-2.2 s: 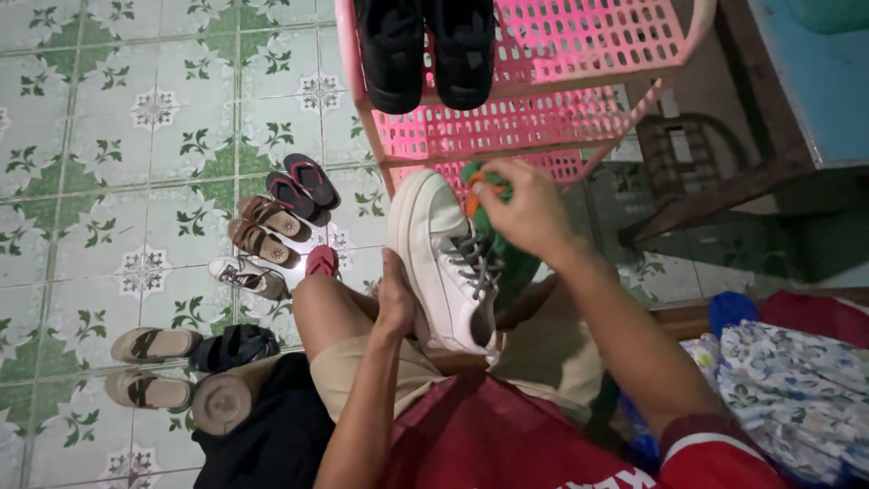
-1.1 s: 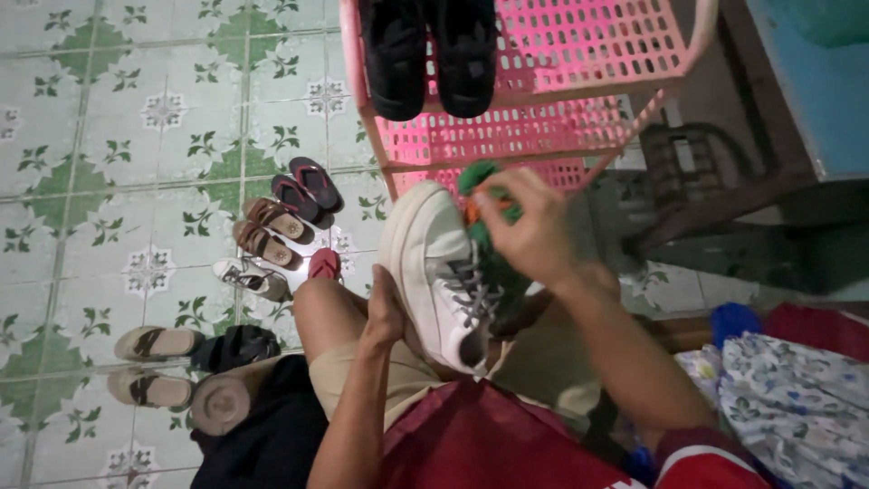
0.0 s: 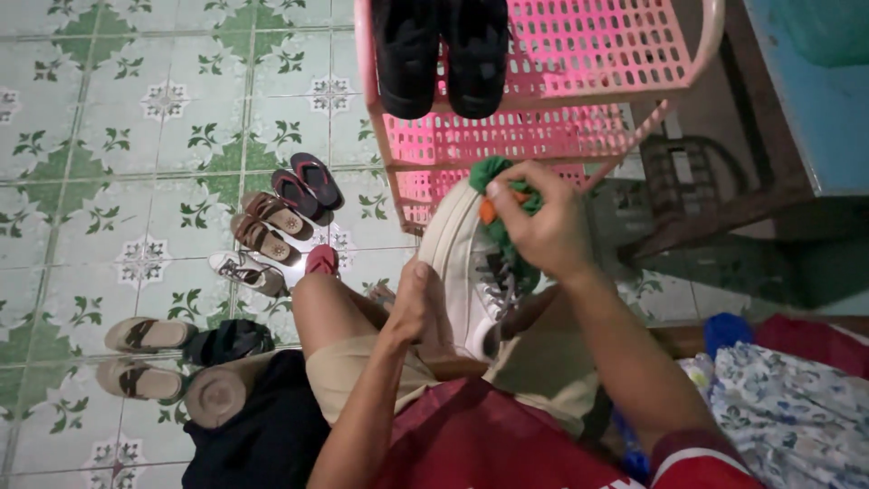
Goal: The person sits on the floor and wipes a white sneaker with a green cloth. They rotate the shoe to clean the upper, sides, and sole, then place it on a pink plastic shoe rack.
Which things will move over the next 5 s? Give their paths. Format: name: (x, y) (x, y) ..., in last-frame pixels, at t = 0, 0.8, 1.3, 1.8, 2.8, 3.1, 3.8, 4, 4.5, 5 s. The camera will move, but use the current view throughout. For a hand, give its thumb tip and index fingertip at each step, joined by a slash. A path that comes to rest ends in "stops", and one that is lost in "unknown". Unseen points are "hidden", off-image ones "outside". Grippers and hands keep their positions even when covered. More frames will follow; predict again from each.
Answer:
white sneaker with gray laces: (460, 274) (463, 281) (448, 265) (440, 262) (466, 287) (452, 255) (465, 246) (462, 268) (465, 220) (461, 232)
green cloth with orange trim: (504, 211) (484, 200) (450, 222) (438, 239) (485, 220) (496, 212) (520, 214) (491, 214) (475, 184) (456, 204)
left hand: (422, 267)/(446, 243) (428, 238)/(445, 265) (406, 230)/(447, 233) (405, 223)/(443, 241) (420, 239)/(460, 229) (401, 221)/(438, 205) (440, 221)/(461, 201) (462, 214)/(475, 199) (427, 189)/(454, 181) (424, 180)/(458, 178)
right hand: (493, 189)/(499, 186) (469, 197)/(474, 186) (440, 256)/(445, 242) (429, 272)/(432, 261) (463, 213)/(467, 193) (486, 195)/(497, 184) (503, 180)/(510, 164) (474, 213)/(476, 201) (470, 200)/(473, 185) (455, 218)/(458, 206)

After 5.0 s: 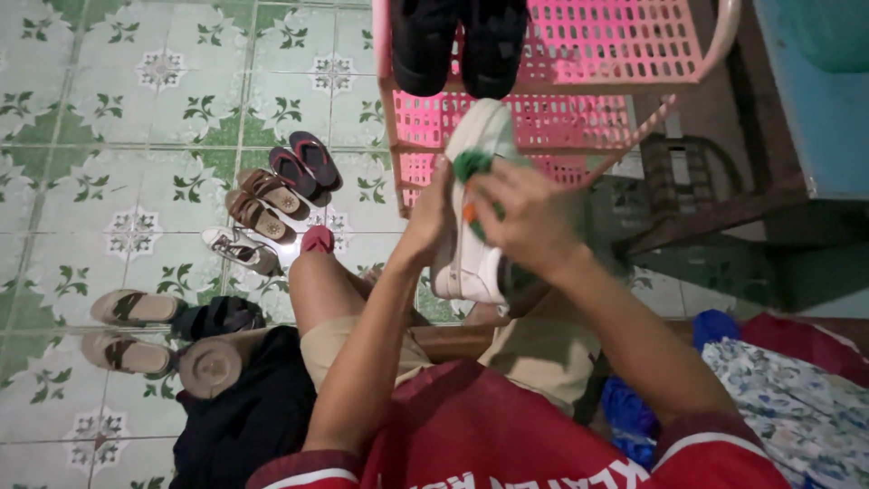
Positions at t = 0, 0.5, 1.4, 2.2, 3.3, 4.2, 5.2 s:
white sneaker with gray laces: (472, 217) (475, 207) (441, 165) (431, 140) (397, 152) (415, 170) (394, 168)
green cloth with orange trim: (477, 183) (506, 218) (480, 270) (470, 255) (495, 238) (472, 250) (499, 246)
left hand: (441, 162)/(472, 164) (443, 158)/(475, 156) (402, 158)/(442, 151) (408, 167)/(369, 156) (379, 189)/(370, 166) (450, 214)/(387, 173) (384, 211)/(370, 165)
right hand: (474, 197)/(478, 185) (481, 165)/(488, 156) (445, 197)/(445, 171) (447, 215)/(444, 192) (504, 173)/(509, 160) (473, 201)/(475, 187) (513, 196)/(515, 180)

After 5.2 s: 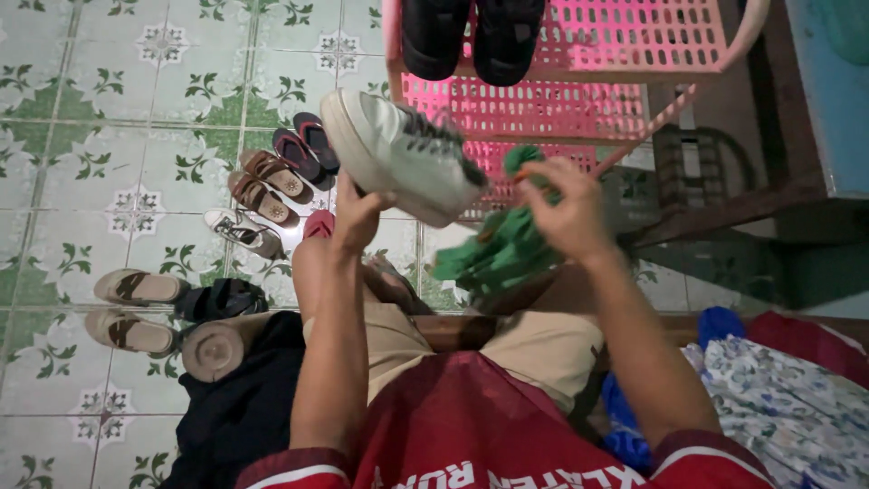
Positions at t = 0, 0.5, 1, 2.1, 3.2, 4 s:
white sneaker with gray laces: (401, 153) (456, 227) (461, 248) (451, 251) (461, 220) (461, 225)
green cloth with orange trim: (505, 238) (506, 183) (483, 160) (504, 191) (502, 185) (529, 200)
left hand: (389, 197)/(377, 150) (399, 187)/(442, 182) (438, 190)/(468, 177) (416, 181)/(461, 172) (425, 168)/(458, 163) (416, 171)/(450, 163)
right hand: (522, 187)/(525, 171) (498, 163)/(505, 145) (470, 180)/(476, 168) (477, 155)/(488, 147) (485, 188)/(496, 173) (513, 131)/(526, 128)

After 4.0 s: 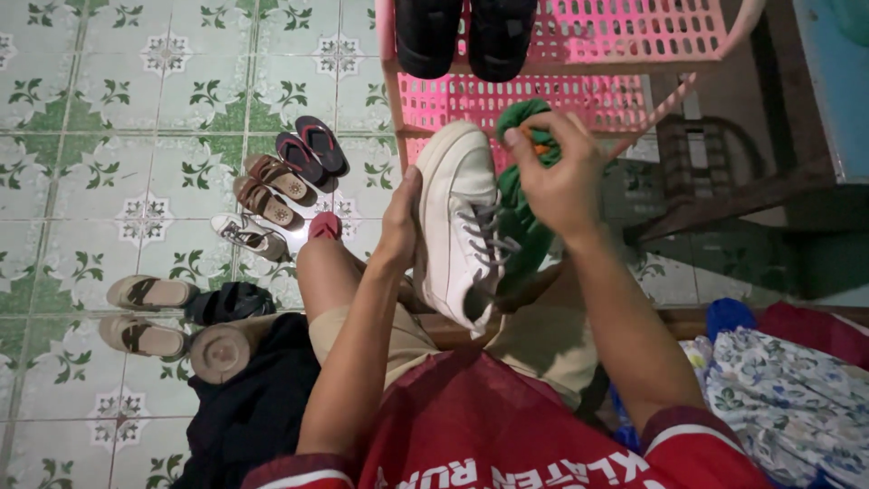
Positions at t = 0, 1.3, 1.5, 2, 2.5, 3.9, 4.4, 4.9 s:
white sneaker with gray laces: (458, 224) (462, 226) (460, 228) (459, 231) (471, 218) (464, 215) (444, 178) (408, 160)
green cloth with orange trim: (523, 197) (476, 155) (469, 175) (460, 198) (525, 209) (461, 218) (445, 238) (468, 267)
left hand: (411, 172)/(446, 163) (427, 168)/(445, 156) (431, 166)/(453, 161) (431, 165)/(452, 176) (430, 173)/(449, 195) (437, 150)/(465, 171) (418, 130)/(440, 144) (340, 114)/(381, 121)
right hand: (504, 129)/(516, 125) (460, 189)/(464, 173) (463, 200)/(463, 184) (455, 219)/(459, 208) (516, 152)/(507, 150) (460, 251)/(455, 236) (448, 270)/(438, 257) (476, 258)/(471, 244)

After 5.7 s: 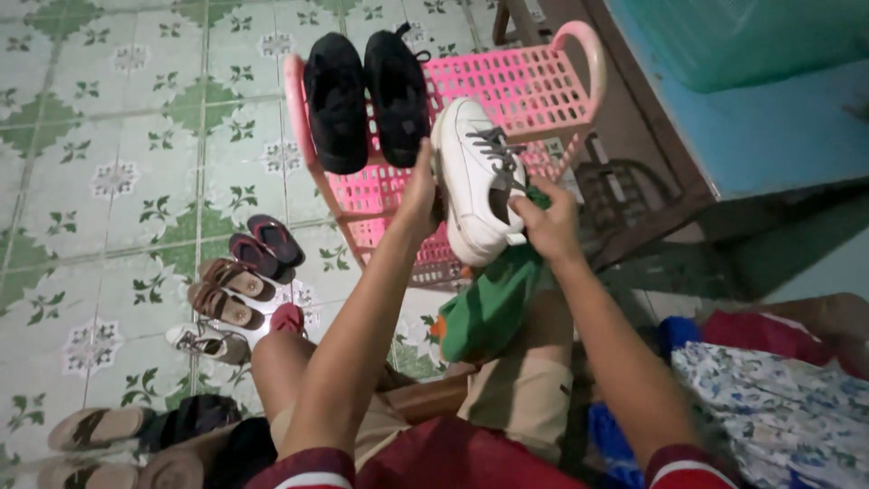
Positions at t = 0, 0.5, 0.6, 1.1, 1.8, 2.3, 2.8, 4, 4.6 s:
white sneaker with gray laces: (477, 178) (479, 95) (475, 93) (409, 143) stops
white sneaker with gray laces: (206, 342) (206, 342) (206, 342) (206, 342) (206, 342) (206, 342) (206, 342) (396, 250) (384, 260)
green cloth with orange trim: (492, 295) (497, 204) (495, 200) (508, 199) (455, 236) (479, 272) (481, 310) (436, 346) (424, 350)
left hand: (428, 137)/(470, 152) (420, 192)/(420, 192) (412, 198)/(412, 199) (388, 205)/(390, 207) (393, 171)/(390, 182) (414, 220)/(389, 207) (402, 243)/(380, 226) (395, 299)/(369, 297) (361, 268)/(349, 245)
right hand: (515, 198)/(526, 184) (503, 100)/(516, 91) (496, 94)/(511, 87) (536, 131)/(537, 132) (480, 193)/(482, 188) (505, 238)/(506, 234) (522, 294)/(521, 290) (447, 253)/(423, 250) (426, 283)/(404, 249)

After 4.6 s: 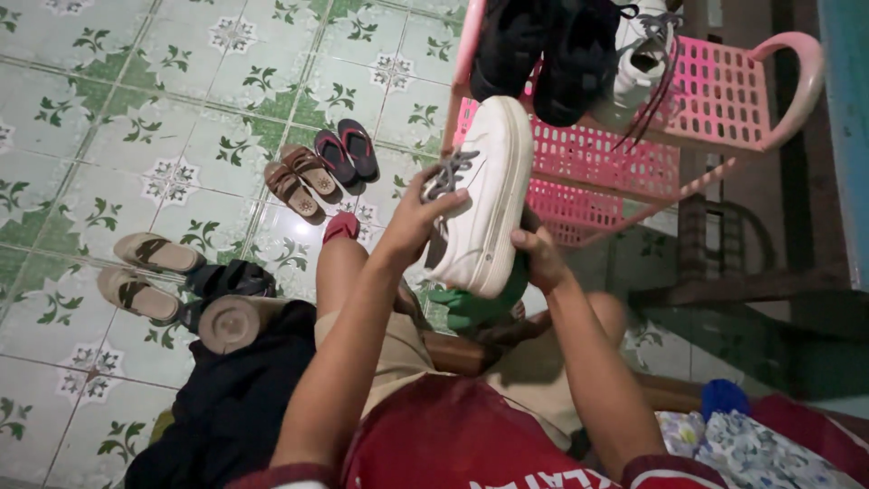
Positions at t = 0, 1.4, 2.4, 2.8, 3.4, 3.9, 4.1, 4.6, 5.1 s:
white sneaker with gray laces: (481, 197) (465, 207) (460, 210) (455, 210) (453, 213) (457, 214) (465, 225) (451, 201) (461, 229)
green cloth with orange trim: (486, 299) (490, 214) (462, 251) (468, 229) (461, 256) (475, 241) (530, 225) (471, 260) (514, 215)
left hand: (457, 197)/(445, 171) (433, 198)/(450, 194) (436, 193)/(444, 196) (433, 192)/(447, 187) (434, 196)/(455, 190) (437, 201)/(458, 192) (441, 202)/(449, 203) (416, 185)/(449, 176) (430, 205)/(459, 190)
right hand: (516, 235)/(497, 194) (474, 236)/(478, 216) (454, 266)/(452, 248) (460, 250)/(460, 233) (453, 272)/(455, 259) (468, 250)/(471, 235) (514, 170)/(524, 152) (462, 299)/(458, 284) (500, 196)/(506, 182)

